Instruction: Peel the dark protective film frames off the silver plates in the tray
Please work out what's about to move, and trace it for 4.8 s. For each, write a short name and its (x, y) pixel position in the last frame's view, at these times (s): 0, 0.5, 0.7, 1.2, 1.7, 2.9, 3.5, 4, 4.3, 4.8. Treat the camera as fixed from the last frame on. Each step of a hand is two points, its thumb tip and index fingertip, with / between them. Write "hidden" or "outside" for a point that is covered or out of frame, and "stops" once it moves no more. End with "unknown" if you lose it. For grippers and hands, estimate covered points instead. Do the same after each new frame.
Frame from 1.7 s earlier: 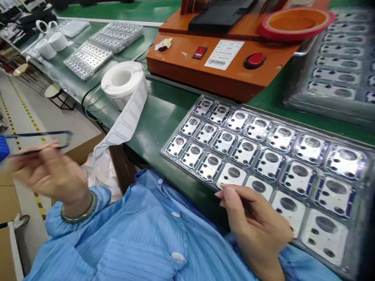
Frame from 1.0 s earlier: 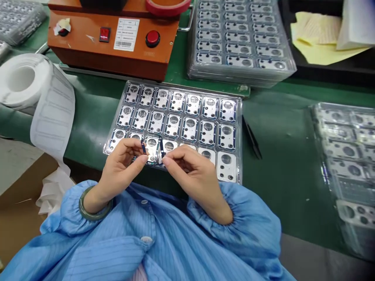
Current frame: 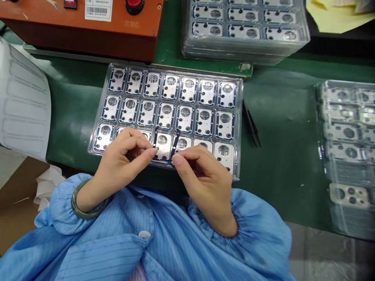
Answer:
silver plate with holes: (163, 146) (163, 146) (163, 146) (163, 146) (163, 146) (167, 145) (167, 139) (165, 139) (164, 141) (160, 145)
left hand: (155, 151)/(152, 155) (156, 153)/(156, 155) (156, 154)/(156, 156) (157, 153)/(155, 155) (155, 154)/(154, 155) (159, 160)/(159, 155) (159, 155)/(153, 142) (156, 153)/(155, 137) (155, 153)/(154, 140) (149, 147)/(149, 149)
right hand: (175, 156)/(174, 164) (169, 156)/(169, 164) (169, 157)/(169, 164) (167, 157)/(169, 164) (167, 159)/(167, 164) (171, 160)/(176, 160) (170, 157)/(176, 151) (168, 158)/(173, 152) (167, 159)/(172, 154) (163, 161)/(167, 157)

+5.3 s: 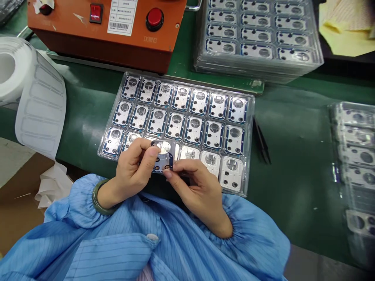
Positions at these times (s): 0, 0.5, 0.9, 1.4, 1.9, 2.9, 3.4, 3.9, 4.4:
dark film frame: (163, 158) (159, 161) (157, 162) (160, 162) (158, 162) (164, 180) (168, 182) (168, 184) (164, 166)
silver plate with holes: (163, 157) (159, 160) (157, 162) (160, 162) (158, 162) (164, 180) (168, 182) (168, 184) (164, 167)
left hand: (154, 151)/(158, 155) (147, 151)/(157, 154) (145, 152)/(158, 157) (148, 149)/(158, 157) (146, 147)/(157, 158) (172, 168)/(164, 173) (160, 161)/(163, 170) (166, 165)/(160, 173) (155, 145)/(153, 155)
right hand: (167, 171)/(171, 171) (164, 174)/(168, 174) (164, 175)/(167, 176) (179, 178)/(171, 168) (169, 172)/(170, 182) (174, 171)/(174, 175) (178, 171)/(180, 178) (178, 167)/(183, 181) (172, 174)/(178, 186)

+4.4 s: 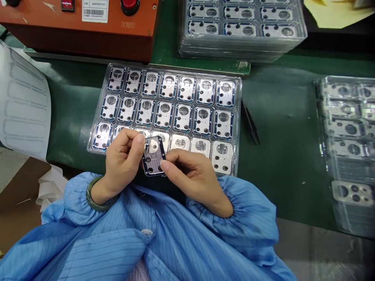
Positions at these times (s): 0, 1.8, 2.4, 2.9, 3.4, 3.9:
dark film frame: (154, 156) (157, 142) stops
silver plate with holes: (154, 156) (157, 142) stops
dark film frame: hidden hidden hidden hidden outside (28, 170)
white roll of backing tape: (15, 87) (15, 87) (26, 80) (18, 80) (18, 79) (21, 79)
left hand: (142, 135)/(142, 146) (11, 168)/outside (55, 169)/(54, 168) outside (3, 193)/(5, 194) (24, 184)/(20, 183)

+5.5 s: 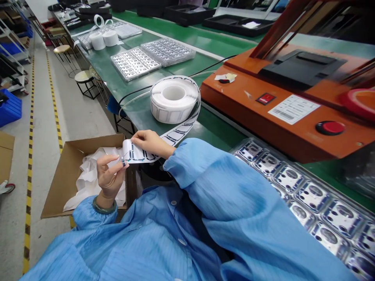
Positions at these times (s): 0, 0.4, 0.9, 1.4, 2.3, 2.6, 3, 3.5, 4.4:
dark film frame: (125, 158) (120, 148) (224, 177) (341, 280) outside outside outside outside outside
white roll of backing tape: (174, 100) (173, 99) (163, 101) (163, 101) (163, 101) (163, 101) (163, 101) hidden hidden
left hand: (124, 163)/(123, 164) (120, 153)/(120, 149) (212, 184)/(214, 177) (324, 260)/(309, 242) outside outside outside outside outside
right hand: (132, 140)/(132, 143) (133, 134)/(131, 130) (240, 196)/(232, 188) outside outside outside outside outside outside

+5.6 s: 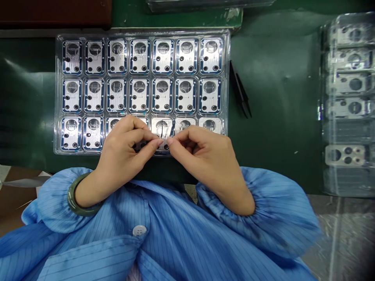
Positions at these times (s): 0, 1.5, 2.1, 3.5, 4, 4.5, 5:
left hand: (157, 139)/(157, 142) (157, 138)/(158, 139) (156, 138)/(157, 141) (155, 139)/(156, 141) (153, 145)/(155, 141) stops
right hand: (170, 140)/(173, 149) (170, 143)/(173, 149) (170, 143)/(174, 147) (172, 144)/(175, 151) (173, 145)/(176, 151) (170, 148)/(176, 148) (165, 146)/(174, 145)

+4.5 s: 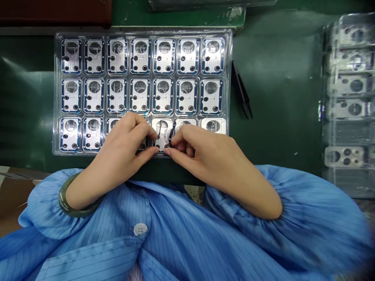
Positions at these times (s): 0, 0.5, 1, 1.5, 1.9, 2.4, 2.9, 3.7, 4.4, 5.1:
dark film frame: (165, 136) (164, 135) (172, 129) (173, 115) (162, 122) (161, 124) (161, 126) (160, 127) (151, 133) (143, 140)
silver plate with holes: (162, 133) (162, 133) (172, 126) (173, 113) (161, 119) (159, 122) (159, 124) (159, 126) (151, 132) (142, 140)
left hand: (152, 146)/(156, 138) (153, 145)/(155, 139) (154, 147)/(156, 136) (142, 140)/(125, 89) (141, 130)/(150, 115) (139, 131)/(148, 129) (140, 132)/(151, 129) (141, 132)/(145, 137) (135, 134)/(144, 134) (128, 136)/(137, 132)
right hand: (171, 149)/(176, 149) (166, 147)/(175, 146) (174, 145)/(182, 145) (170, 139)/(182, 138) (162, 144)/(170, 140) (161, 147)/(167, 142) (160, 147)/(169, 143) (159, 148)/(167, 145) (155, 152)/(161, 152) (151, 157)/(157, 159)

